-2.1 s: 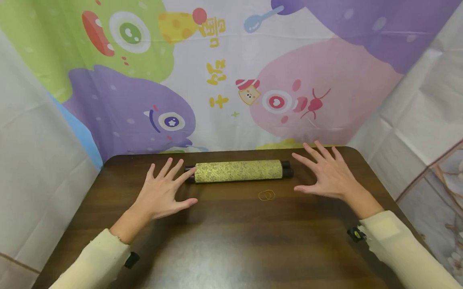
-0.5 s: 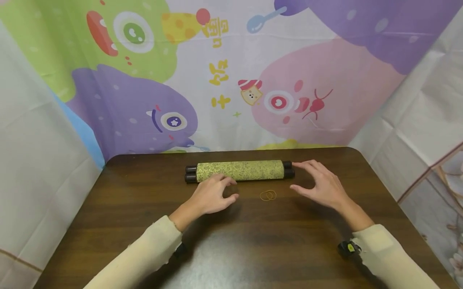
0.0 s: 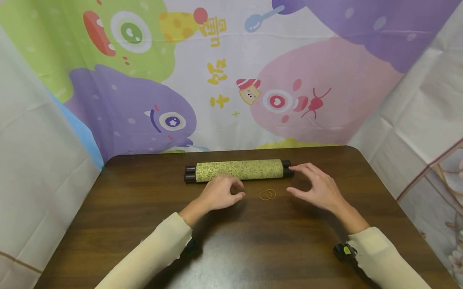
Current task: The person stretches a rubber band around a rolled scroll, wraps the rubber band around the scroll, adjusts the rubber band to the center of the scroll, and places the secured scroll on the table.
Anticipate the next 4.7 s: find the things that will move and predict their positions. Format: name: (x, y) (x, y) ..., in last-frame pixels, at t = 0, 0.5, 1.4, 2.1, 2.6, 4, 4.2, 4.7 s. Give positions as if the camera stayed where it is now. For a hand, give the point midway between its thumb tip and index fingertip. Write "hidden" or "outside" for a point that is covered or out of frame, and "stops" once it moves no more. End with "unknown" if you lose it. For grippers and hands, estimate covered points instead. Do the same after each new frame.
yellow rubber band: (268, 194) (268, 194) (268, 194) (269, 194) (269, 194) (249, 191) (245, 189) (237, 186)
left hand: (242, 189) (254, 191) (258, 192) (258, 193) (257, 194) (241, 181) (237, 180) (229, 176)
right hand: (284, 178) (280, 184) (282, 186) (280, 188) (281, 188) (283, 183) (281, 182) (280, 178)

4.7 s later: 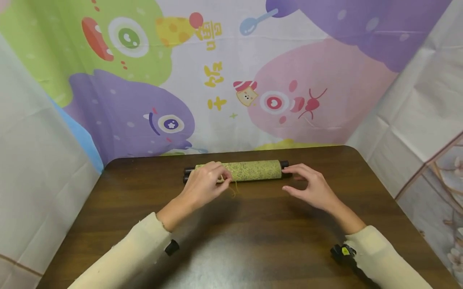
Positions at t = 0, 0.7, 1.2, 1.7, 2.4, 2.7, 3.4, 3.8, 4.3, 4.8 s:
yellow rubber band: (234, 187) (227, 180) (224, 178) (219, 177) (228, 177) (232, 178) (233, 173) (234, 172) (234, 173) (239, 174)
left hand: (227, 177) (222, 170) (222, 171) (223, 171) (223, 170) (224, 170) (225, 169) (225, 167) (225, 167) (230, 168)
right hand: (278, 178) (278, 171) (276, 173) (277, 173) (277, 174) (276, 175) (276, 174) (274, 174) (271, 175) (266, 176)

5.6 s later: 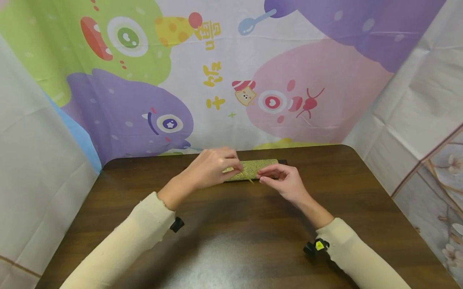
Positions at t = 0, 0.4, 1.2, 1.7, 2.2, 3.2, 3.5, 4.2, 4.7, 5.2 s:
yellow rubber band: (248, 177) (250, 179) (250, 180) (252, 182) (252, 184) (252, 190) (250, 189) (252, 189) (255, 188) (260, 188)
left hand: (238, 171) (240, 172) (243, 174) (245, 175) (248, 174) (251, 174) (250, 171) (240, 172) (229, 173) (214, 173)
right hand: (256, 174) (253, 174) (249, 176) (246, 181) (242, 184) (236, 188) (236, 187) (238, 186) (241, 185) (246, 185)

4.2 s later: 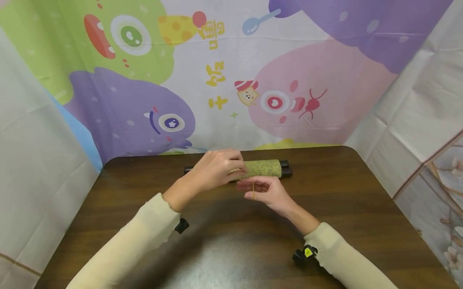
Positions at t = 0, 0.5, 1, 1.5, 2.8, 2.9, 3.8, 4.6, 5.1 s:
yellow rubber band: (254, 189) (257, 188) (262, 188) (264, 188) (269, 186) (271, 186) (272, 184) stops
left hand: (242, 173) (230, 173) (215, 173) (204, 175) (194, 175) (193, 174) (205, 169) (210, 166) (212, 166)
right hand: (239, 186) (242, 186) (248, 186) (249, 186) (254, 183) (256, 182) (258, 182) stops

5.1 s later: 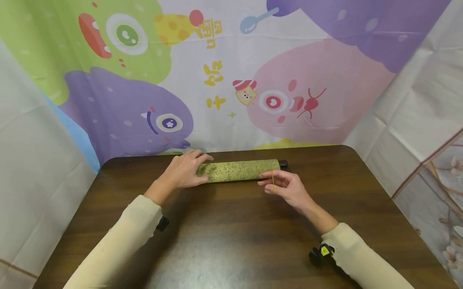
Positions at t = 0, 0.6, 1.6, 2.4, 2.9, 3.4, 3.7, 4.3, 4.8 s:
green-gold rolled scroll: (237, 171) (237, 171) (236, 170) (235, 170) (232, 170) (231, 171) (231, 172) (229, 171) (223, 169)
left hand: (210, 167) (214, 171) (220, 171) (214, 170) (209, 170) (210, 172) (208, 171) (206, 169) (199, 168)

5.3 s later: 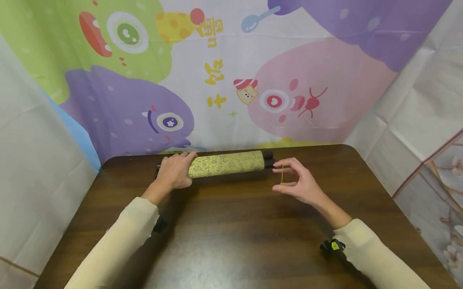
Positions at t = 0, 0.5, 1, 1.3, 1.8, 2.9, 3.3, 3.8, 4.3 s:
green-gold rolled scroll: (216, 165) (214, 167) (214, 170) (213, 171) (214, 173) (214, 177) (216, 177) (220, 178) (223, 179)
left hand: (193, 164) (189, 167) (189, 170) (188, 170) (189, 172) (189, 175) (190, 174) (193, 175) (195, 176)

